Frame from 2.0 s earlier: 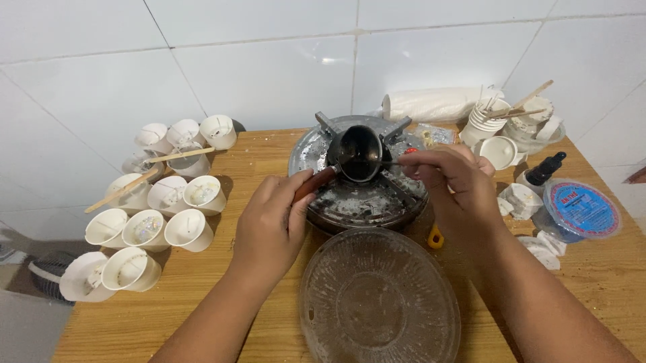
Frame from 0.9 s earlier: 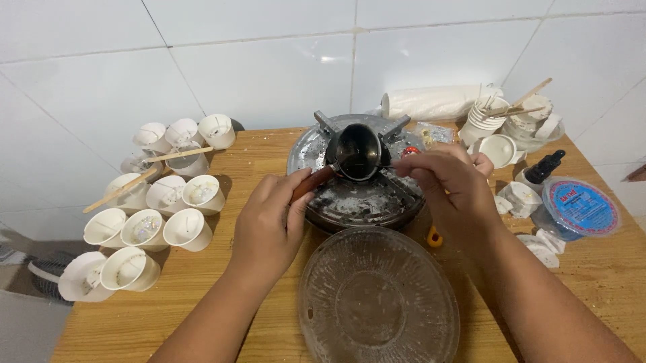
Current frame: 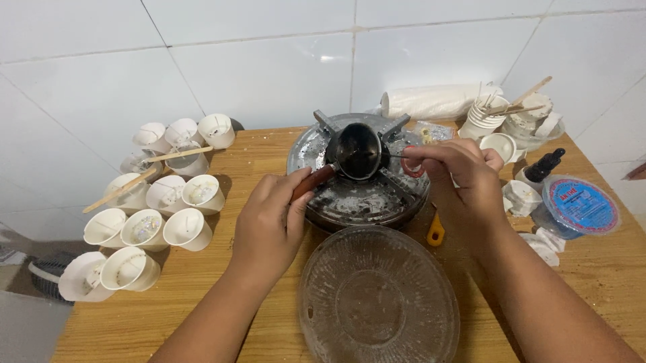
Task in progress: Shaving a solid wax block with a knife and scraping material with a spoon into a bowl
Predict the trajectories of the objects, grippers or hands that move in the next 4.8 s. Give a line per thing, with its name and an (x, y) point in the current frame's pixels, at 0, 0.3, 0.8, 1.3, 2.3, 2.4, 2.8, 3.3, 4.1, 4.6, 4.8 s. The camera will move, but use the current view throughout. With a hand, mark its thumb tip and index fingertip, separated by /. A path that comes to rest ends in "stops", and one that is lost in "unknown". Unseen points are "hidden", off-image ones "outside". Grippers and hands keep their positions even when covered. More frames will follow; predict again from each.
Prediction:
small metal pot with wooden handle: (356, 152) (356, 152) (356, 151) (357, 150) (354, 145) (353, 143) stops
left hand: (309, 193)/(308, 168) (308, 192)/(309, 168) (307, 192)/(308, 170) (305, 194)/(308, 170) (304, 188)/(301, 165) (301, 187)/(299, 164) (296, 185)/(294, 163) (298, 185)/(296, 163) (298, 185)/(296, 164) (296, 183)/(294, 160) (294, 184)/(295, 166)
right hand: (424, 156)/(411, 150) (417, 158)/(407, 146) (420, 158)/(410, 146) (421, 158)/(411, 149) (427, 150)/(420, 145) (428, 148)/(420, 144) (430, 150)/(421, 145) (433, 149)/(424, 144) (419, 157)/(413, 148) (467, 133)/(455, 123) (460, 151)/(453, 148)

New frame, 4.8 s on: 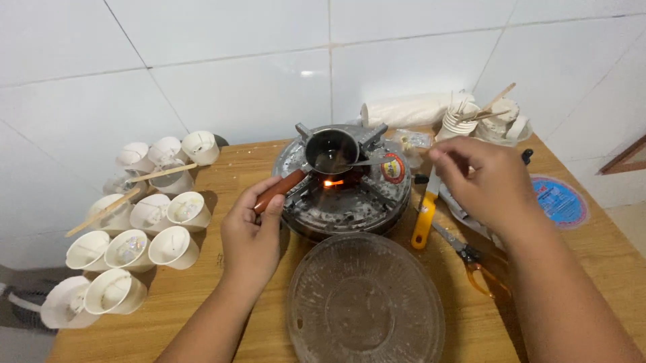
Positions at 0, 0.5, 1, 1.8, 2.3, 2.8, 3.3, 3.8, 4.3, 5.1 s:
black stove knob: (421, 179) (421, 179) (422, 178) (418, 174) (417, 174) (417, 173) (419, 171) (414, 167) (408, 162) (407, 162)
left hand: (279, 196)/(279, 179) (278, 195)/(276, 176) (279, 195)/(277, 175) (278, 193)/(275, 171) (278, 193)/(275, 173) (284, 194)/(281, 177) (284, 210)/(282, 189) (277, 196)/(274, 173) (273, 187)/(268, 163) (295, 222)/(295, 220)
right hand: (435, 156)/(429, 153) (403, 204)/(419, 156) (421, 190)/(414, 173) (428, 181)/(417, 183) (423, 173)/(417, 180) (422, 174)/(418, 180) (435, 174)/(429, 172) (426, 170)/(422, 169) (421, 167)/(418, 158) (415, 175)/(425, 183)

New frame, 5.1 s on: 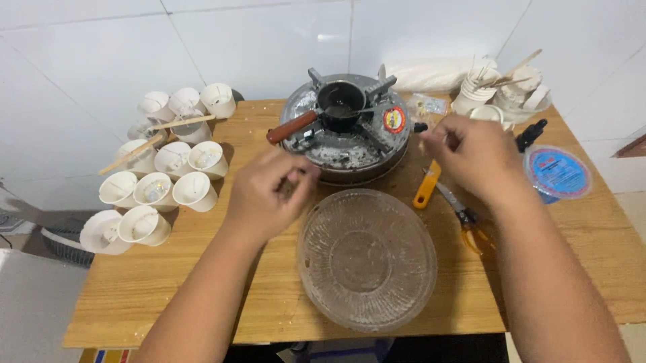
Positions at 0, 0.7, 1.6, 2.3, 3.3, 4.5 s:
knife with yellow handle: (432, 176) (432, 176) (432, 176) (432, 176) (432, 176) (445, 154)
small white wax block: hidden hidden hidden hidden (382, 206) (354, 198)
left hand: (310, 175)/(310, 173) (326, 201)/(327, 197) (332, 202)/(335, 180) (326, 178)/(322, 168) (348, 205)/(354, 187) (360, 200)/(366, 176)
right hand: (427, 139)/(436, 148) (405, 201)/(428, 217) (480, 160)/(494, 178) (479, 184)/(479, 168) (375, 208)/(365, 198) (441, 160)/(456, 166)

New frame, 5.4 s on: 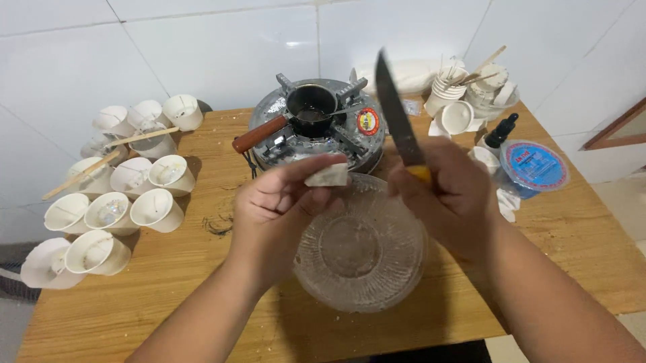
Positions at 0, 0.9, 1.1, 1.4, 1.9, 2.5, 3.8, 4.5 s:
knife with yellow handle: (408, 146) (349, 189) (348, 192) (345, 191) (342, 183) (341, 184) (341, 194) (339, 190)
small white wax block: (328, 176) (340, 179) (344, 183) (343, 186) (342, 197) (342, 198) (345, 186) (344, 187)
left hand: (327, 191)/(331, 163) (345, 212)/(334, 166) (349, 215)/(343, 169) (347, 212)/(341, 171) (352, 217)/(350, 184) (351, 214)/(349, 182) (347, 215)/(338, 172) (350, 216)/(340, 173)
right hand: (402, 172)/(395, 178) (371, 206)/(354, 163) (370, 210)/(348, 165) (372, 207)/(349, 166) (377, 204)/(347, 170) (375, 205)/(351, 168) (372, 213)/(347, 167) (375, 212)/(349, 167)

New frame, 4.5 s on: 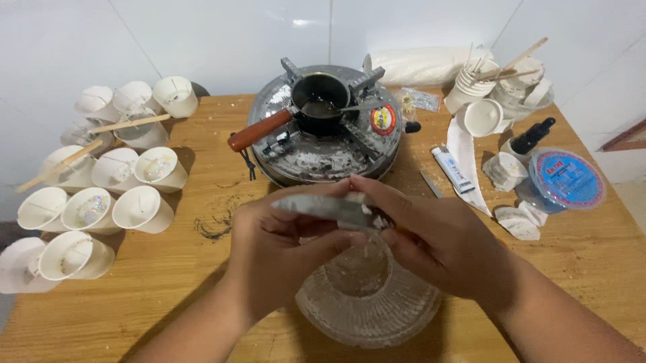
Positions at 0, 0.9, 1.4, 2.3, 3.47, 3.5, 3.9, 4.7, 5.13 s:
knife with yellow handle: (349, 212) (350, 211) (349, 221) (353, 227) (352, 233) (351, 232) (351, 229) (348, 221) (351, 217)
small white wax block: (354, 205) (351, 220) (351, 206) (357, 212) (355, 215) (354, 214) (354, 213) (356, 233) (357, 235)
left hand: (360, 241)/(350, 187) (359, 242)/(353, 206) (357, 242)/(339, 182) (362, 251)/(345, 186) (362, 253)/(340, 188) (361, 253)/(339, 188) (361, 254)/(341, 189) (360, 258)/(341, 189) (363, 260)/(347, 192)
right hand: (387, 233)/(361, 181) (385, 236)/(348, 187) (387, 240)/(357, 181) (395, 244)/(360, 185) (394, 249)/(360, 187) (393, 251)/(361, 186) (392, 248)/(360, 192) (394, 246)/(364, 195) (397, 244)/(363, 197)

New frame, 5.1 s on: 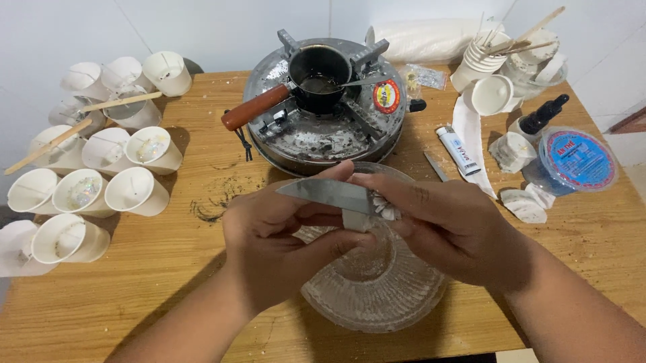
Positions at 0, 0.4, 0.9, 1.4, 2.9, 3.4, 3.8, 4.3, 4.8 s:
knife with yellow handle: (351, 198) (351, 212) (351, 196) (354, 204) (351, 213) (351, 221) (352, 207) (355, 222) (352, 211)
small white wax block: (357, 217) (357, 197) (357, 214) (359, 214) (357, 197) (356, 200) (357, 209) (359, 201) (357, 200)

